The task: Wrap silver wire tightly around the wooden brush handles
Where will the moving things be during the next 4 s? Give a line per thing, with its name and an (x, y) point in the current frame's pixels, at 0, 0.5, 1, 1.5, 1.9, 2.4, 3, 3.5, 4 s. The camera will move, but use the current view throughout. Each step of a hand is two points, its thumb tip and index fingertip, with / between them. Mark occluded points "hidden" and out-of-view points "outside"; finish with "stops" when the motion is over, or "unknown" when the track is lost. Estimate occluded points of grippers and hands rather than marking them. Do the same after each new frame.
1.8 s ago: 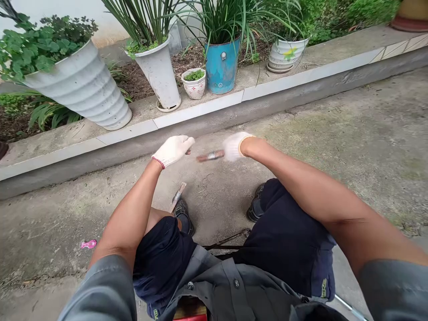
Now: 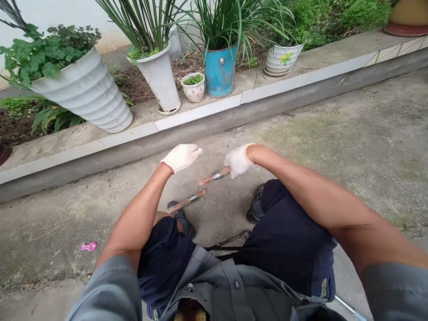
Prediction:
thick wooden handle wrapped with silver wire: (216, 176) (207, 122) (219, 160) (210, 137) (217, 156) (213, 128) (214, 132) (212, 184) (214, 119)
thin wooden stick with wire coil: (187, 202) (189, 203) (190, 203) (192, 204) (194, 208) (195, 208) (193, 215) (190, 215) (188, 215)
left hand: (200, 150)/(195, 160) (198, 151)/(195, 162) (204, 155)/(197, 166) (200, 153)/(197, 163) (205, 152)/(199, 163) (201, 152)/(198, 163) (210, 157)/(201, 169) (197, 146)/(195, 155) (209, 156)/(202, 167)
right hand: (235, 179)/(238, 173) (210, 140)/(218, 140) (236, 165)/(237, 162) (214, 156)/(219, 153) (233, 163)/(234, 159) (213, 151)/(217, 150) (224, 143)/(231, 142) (229, 191)/(233, 183) (226, 129)/(232, 127)

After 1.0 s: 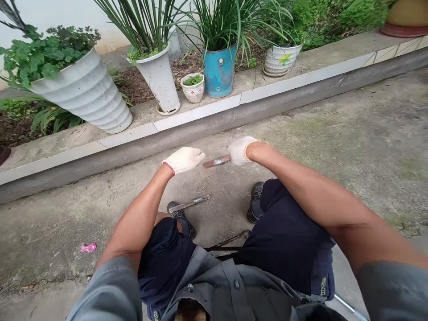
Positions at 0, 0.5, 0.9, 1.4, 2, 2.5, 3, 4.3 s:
thick wooden handle wrapped with silver wire: (219, 160) (210, 137) (217, 156) (213, 129) (214, 132) (212, 185) (214, 119) (214, 179)
thin wooden stick with wire coil: (190, 203) (192, 204) (194, 209) (195, 209) (193, 216) (190, 215) (188, 215) (190, 212)
left hand: (204, 155)/(197, 166) (199, 154)/(196, 163) (205, 152)/(199, 163) (201, 152)/(198, 163) (210, 158)/(201, 169) (197, 146)/(195, 156) (209, 156)/(202, 167) (201, 153)/(195, 162)
right hand: (236, 165)/(237, 162) (214, 156)/(219, 153) (233, 163)/(234, 160) (213, 151)/(217, 150) (223, 143)/(231, 142) (229, 191)/(233, 183) (225, 130)/(231, 128) (233, 181)/(236, 177)

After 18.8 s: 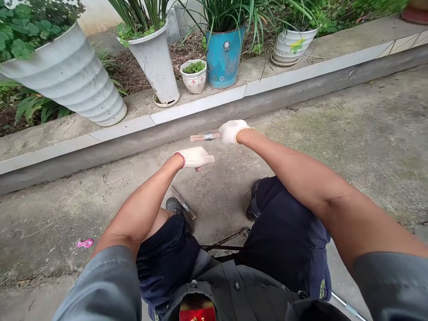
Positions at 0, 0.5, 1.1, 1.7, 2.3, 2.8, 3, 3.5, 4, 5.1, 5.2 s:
thick wooden handle wrapped with silver wire: (209, 136) (214, 179) (204, 140) (209, 143) (211, 138) (213, 133) (213, 169) (209, 138) (216, 174) (217, 144) (214, 134)
left hand: (215, 160)/(200, 169) (208, 157)/(194, 167) (214, 163)/(201, 172) (214, 164)/(202, 173) (208, 153)/(196, 163) (209, 156)/(197, 167) (203, 150)/(193, 161) (213, 162)/(199, 172) (207, 151)/(194, 162) (210, 157)/(201, 165) (211, 159)/(202, 168)
right hand: (225, 144)/(224, 140) (233, 180)/(232, 174) (216, 152)/(221, 148) (227, 149)/(226, 146) unknown

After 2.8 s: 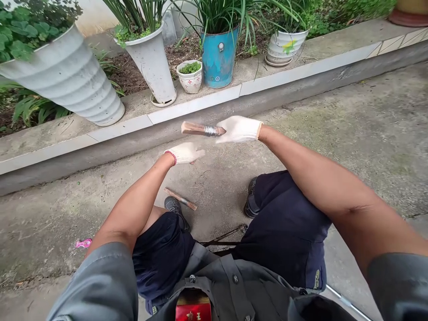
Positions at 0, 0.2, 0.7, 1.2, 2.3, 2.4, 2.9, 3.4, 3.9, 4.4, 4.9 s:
thick wooden handle wrapped with silver wire: (209, 131) (209, 166) (205, 136) (212, 171) (212, 142) (210, 132) (213, 168) (207, 133) (215, 162) (209, 157) (210, 146)
left hand: (205, 154)/(193, 164) (199, 148)/(189, 159) (209, 159)/(195, 170) (203, 149)/(190, 160) (206, 155)/(197, 163) (207, 157)/(198, 165) (203, 155)/(196, 161) (204, 155)/(196, 164) (209, 157)/(199, 165) (206, 157)/(200, 164) (214, 162)/(204, 171)
right hand: (217, 145)/(222, 140) (225, 172)/(226, 166) (218, 145)/(222, 142) (232, 173)/(231, 170) (228, 150)/(228, 147) (224, 144)/(227, 141) (233, 169)/(233, 166) (215, 148)/(218, 144) (231, 164)/(230, 162) (221, 171)/(224, 166) (221, 153)/(223, 149)

